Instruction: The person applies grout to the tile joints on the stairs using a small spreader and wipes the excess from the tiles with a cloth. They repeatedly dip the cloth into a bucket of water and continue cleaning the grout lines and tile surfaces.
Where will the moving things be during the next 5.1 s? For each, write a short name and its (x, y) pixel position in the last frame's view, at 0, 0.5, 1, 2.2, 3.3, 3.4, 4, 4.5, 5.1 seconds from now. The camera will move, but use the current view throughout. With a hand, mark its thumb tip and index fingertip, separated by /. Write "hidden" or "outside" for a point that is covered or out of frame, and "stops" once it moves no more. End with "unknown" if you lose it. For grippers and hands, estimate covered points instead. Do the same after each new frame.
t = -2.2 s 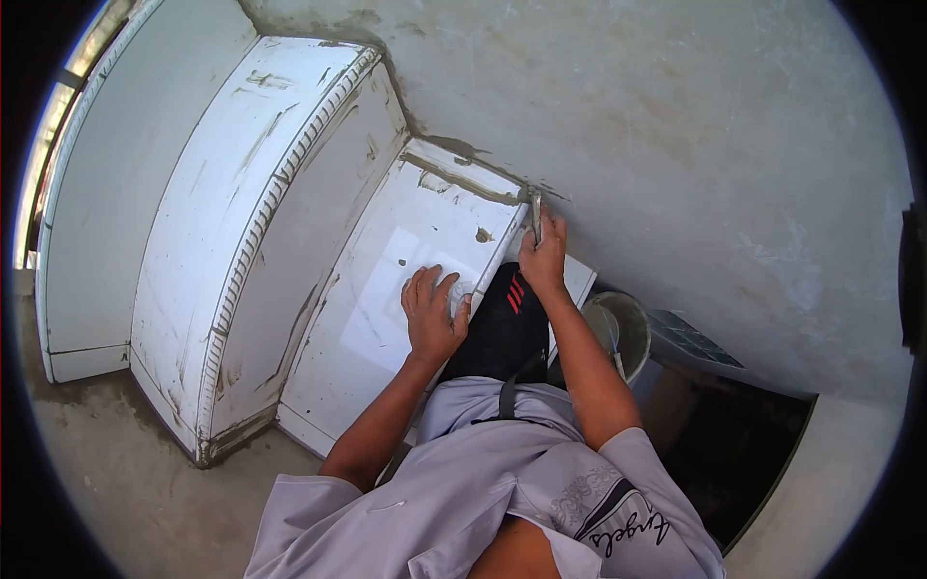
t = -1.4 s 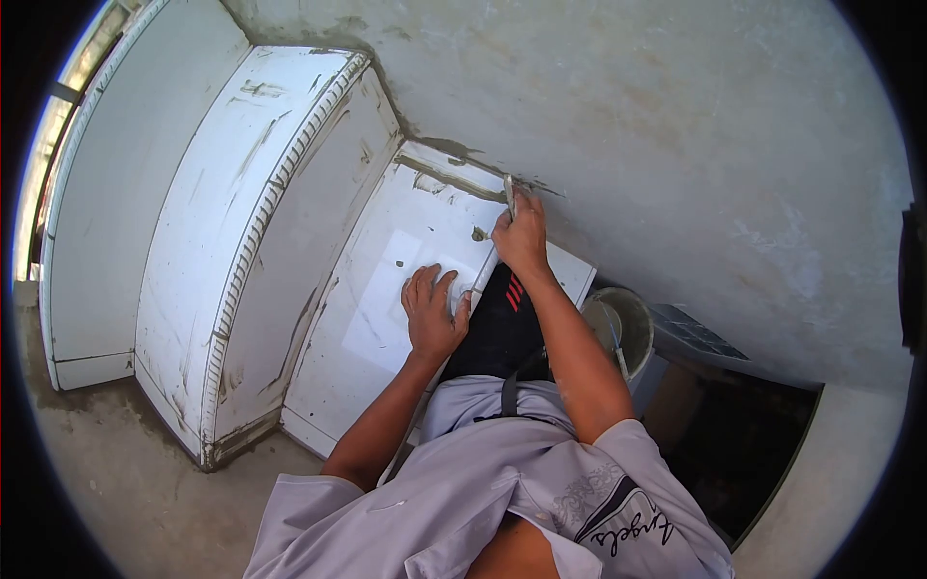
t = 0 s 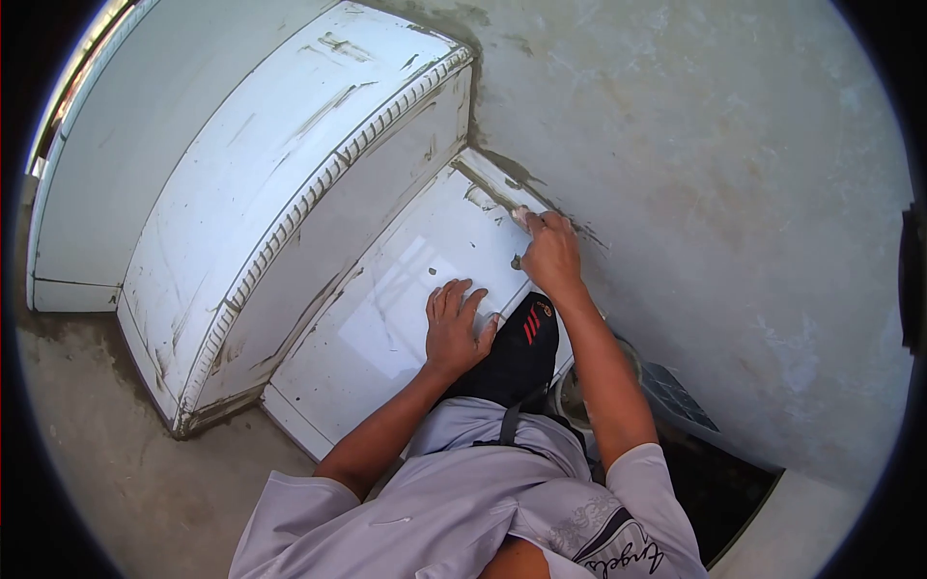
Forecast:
pink rectangular grout spreader: (526, 219) (515, 193) (528, 189) (558, 238) (570, 238) (573, 245) (568, 275) (563, 231) (605, 262)
right hand: (534, 239)/(530, 223) (480, 191)/(485, 180) (483, 193)/(489, 184) (566, 259)/(558, 231) (573, 261)/(569, 233) (573, 266)/(569, 237) (562, 272)/(566, 253) (564, 253)/(565, 229) (562, 249)/(562, 237)

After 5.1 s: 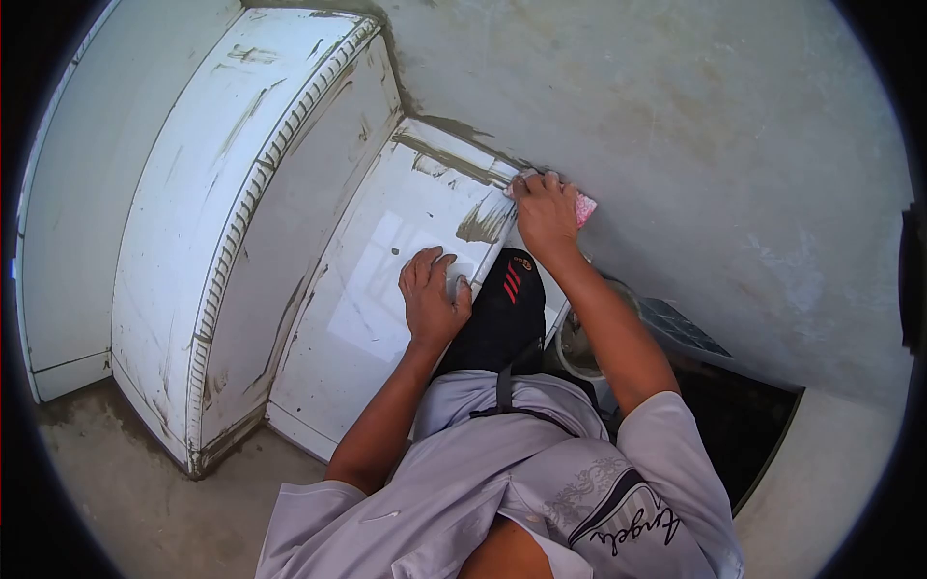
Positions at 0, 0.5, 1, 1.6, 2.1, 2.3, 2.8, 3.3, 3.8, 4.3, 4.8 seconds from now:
pink rectangular grout spreader: (572, 204) (538, 206) (521, 201) (507, 171) (400, 134) (373, 186) (424, 218) (398, 189) (392, 165) (461, 198) (540, 212)
left hand: (458, 282)/(450, 258) (462, 286)/(451, 261) (461, 283)/(452, 257) (440, 326)/(426, 301) (442, 322)/(420, 295) unknown
right hand: (523, 200)/(521, 187) (549, 229)/(541, 197) (535, 229)/(518, 196) (516, 193)/(507, 167) (419, 147)/(399, 128) (402, 196)/(373, 184) (458, 216)/(424, 198) (426, 195)/(394, 183) (402, 158)/(387, 166) (474, 187)/(461, 192) (565, 231)/(539, 204)

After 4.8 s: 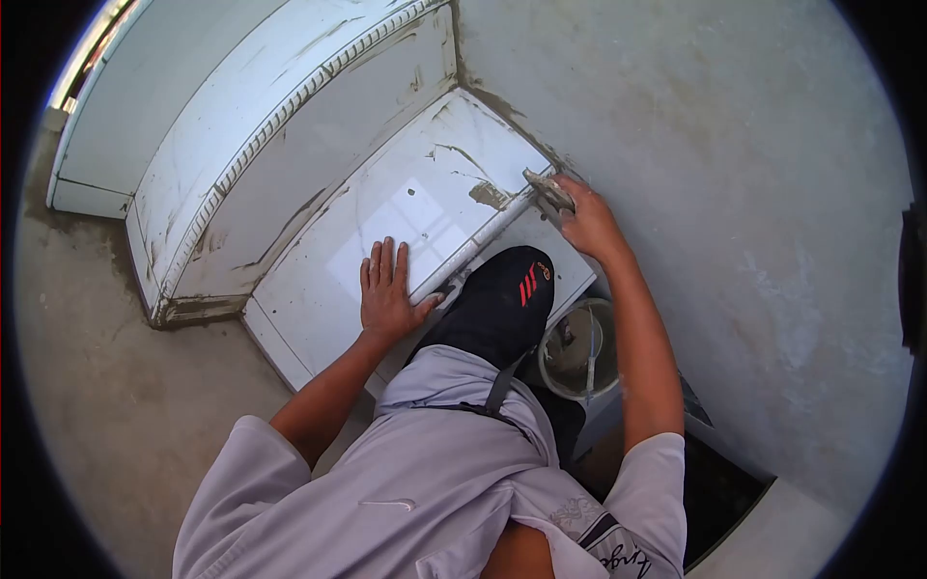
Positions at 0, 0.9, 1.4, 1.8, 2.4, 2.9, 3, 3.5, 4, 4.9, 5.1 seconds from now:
pink rectangular grout spreader: (549, 190) (449, 197) (484, 224) (486, 239) (534, 232) (555, 212) (553, 198) (539, 226) (541, 215) (544, 192) (540, 224)
left hand: (438, 297)/(401, 244) (437, 297)/(394, 243) (440, 314)/(405, 288) (481, 404)/(445, 379) (520, 393)/(489, 359) (528, 391)/(498, 356) (529, 394)/(500, 358) (522, 392)/(493, 354) (502, 397)/(473, 361) (511, 391)/(484, 356) (523, 387)/(496, 350)
right hand: (568, 215)/(550, 182) (479, 195)/(453, 188) (516, 232)/(485, 220) (509, 250)/(479, 236) (538, 226)/(535, 213) (552, 222)/(557, 194) (555, 212)/(560, 181) (534, 232)/(543, 209) (539, 222)/(542, 200) (529, 215)/(545, 184) (536, 225)/(545, 206)

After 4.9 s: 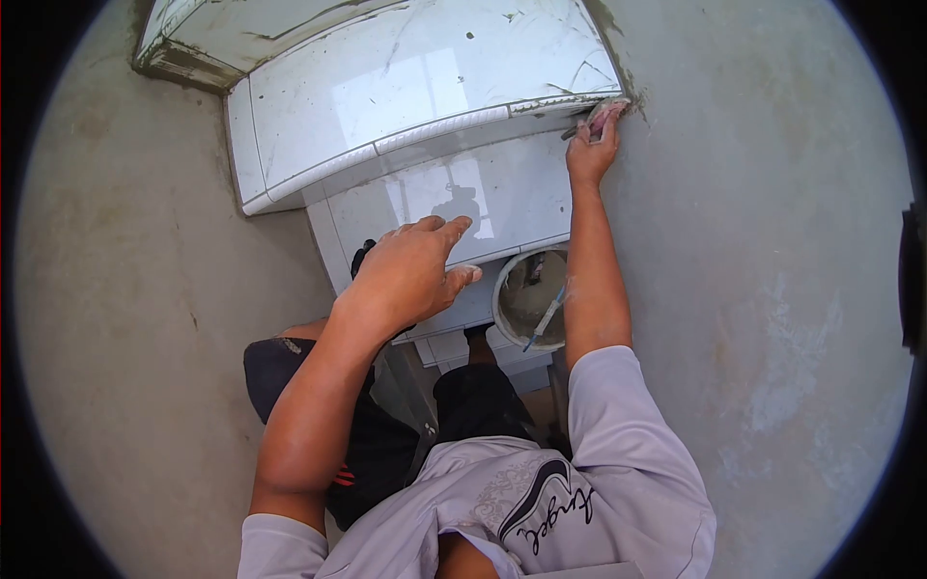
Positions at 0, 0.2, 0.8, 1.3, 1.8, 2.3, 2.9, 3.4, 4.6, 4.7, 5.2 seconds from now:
pink rectangular grout spreader: (600, 117) (578, 143) (595, 120) (615, 98) (585, 153) (611, 95) (591, 111) (570, 131) (595, 126) (552, 131) (540, 130)
left hand: (470, 275)/(460, 221) (486, 278)/(477, 222) (493, 282)/(488, 226) (498, 280)/(490, 225) (491, 282)/(484, 226) (486, 277)/(483, 224) (490, 273)/(478, 218) (493, 276)/(481, 222) (479, 287)/(471, 235) (476, 283)/(466, 230) (480, 288)/(463, 236)
right hand: (573, 128)/(604, 110) (575, 140)/(591, 132) (588, 117)/(608, 105) (599, 118)/(624, 94) (579, 149)/(596, 132) (592, 112)/(614, 87) (598, 134)/(579, 105) (576, 155)/(566, 116) (587, 131)/(603, 113) (544, 133)/(558, 114) (530, 134)/(541, 116)

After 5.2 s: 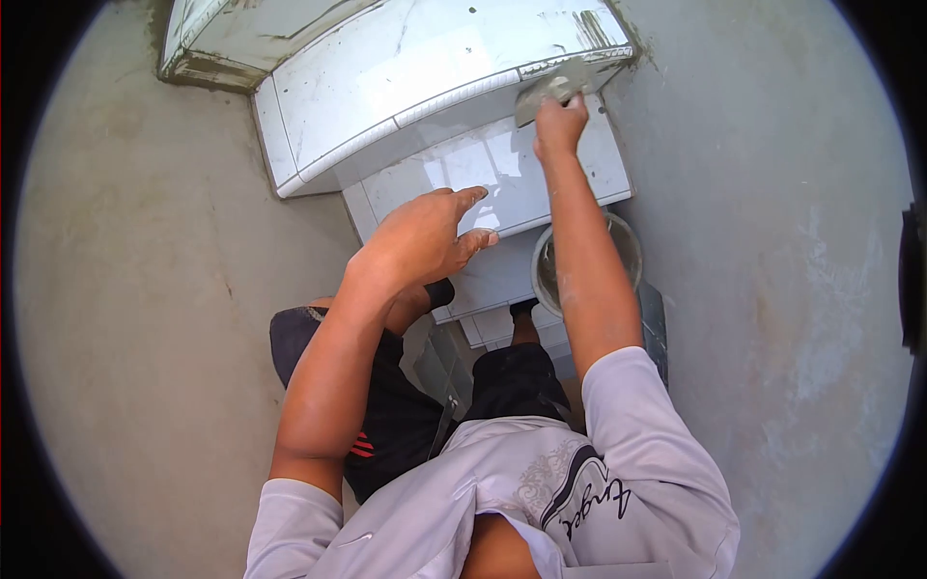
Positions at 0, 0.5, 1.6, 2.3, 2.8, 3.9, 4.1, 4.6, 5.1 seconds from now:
pink rectangular grout spreader: (553, 91) (481, 118) (590, 59) (460, 94) (522, 40) (407, 102) (419, 130) (402, 118) (439, 132)
left hand: (493, 240)/(476, 192) (459, 222)/(436, 202) (458, 201)/(442, 164) (463, 221)/(454, 181) (466, 224)/(453, 187) (458, 193)/(451, 161) (459, 183)/(449, 159) (307, 150)/(295, 140) (307, 129)/(291, 121)
right hand: (544, 96)/(553, 77) (477, 122)/(483, 108) (564, 81)/(588, 57) (480, 124)/(465, 90) (529, 71)/(522, 33) (436, 122)/(403, 103) (445, 148)/(415, 118) (419, 137)/(401, 120) (444, 142)/(436, 116)

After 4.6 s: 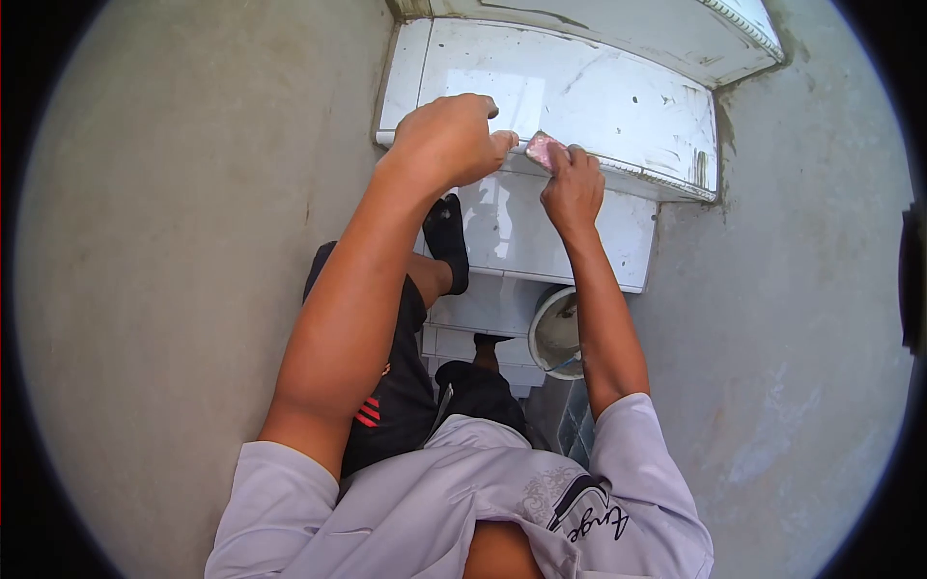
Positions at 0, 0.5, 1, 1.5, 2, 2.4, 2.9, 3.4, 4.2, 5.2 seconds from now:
pink rectangular grout spreader: (547, 152) (564, 181) (571, 195) (560, 179) (627, 211) (514, 167) (567, 182) (606, 191) (693, 198) (549, 128)
left hand: (513, 144)/(487, 119) (507, 120)/(478, 93) (516, 131)/(492, 99) (525, 140)/(501, 109) (521, 141)/(496, 108) (524, 144)/(501, 111) (533, 143)/(508, 110) (544, 151)/(518, 118) (513, 134)/(487, 106) (488, 98)/(459, 75)
right hand: (552, 177)/(544, 153) (564, 191)/(568, 167) (561, 196)/(580, 185) (551, 179)/(569, 167) (619, 208)/(634, 201) (503, 173)/(518, 159) (568, 181)/(580, 173) (612, 189)/(620, 181) (675, 206)/(697, 197) (543, 156)/(553, 134)

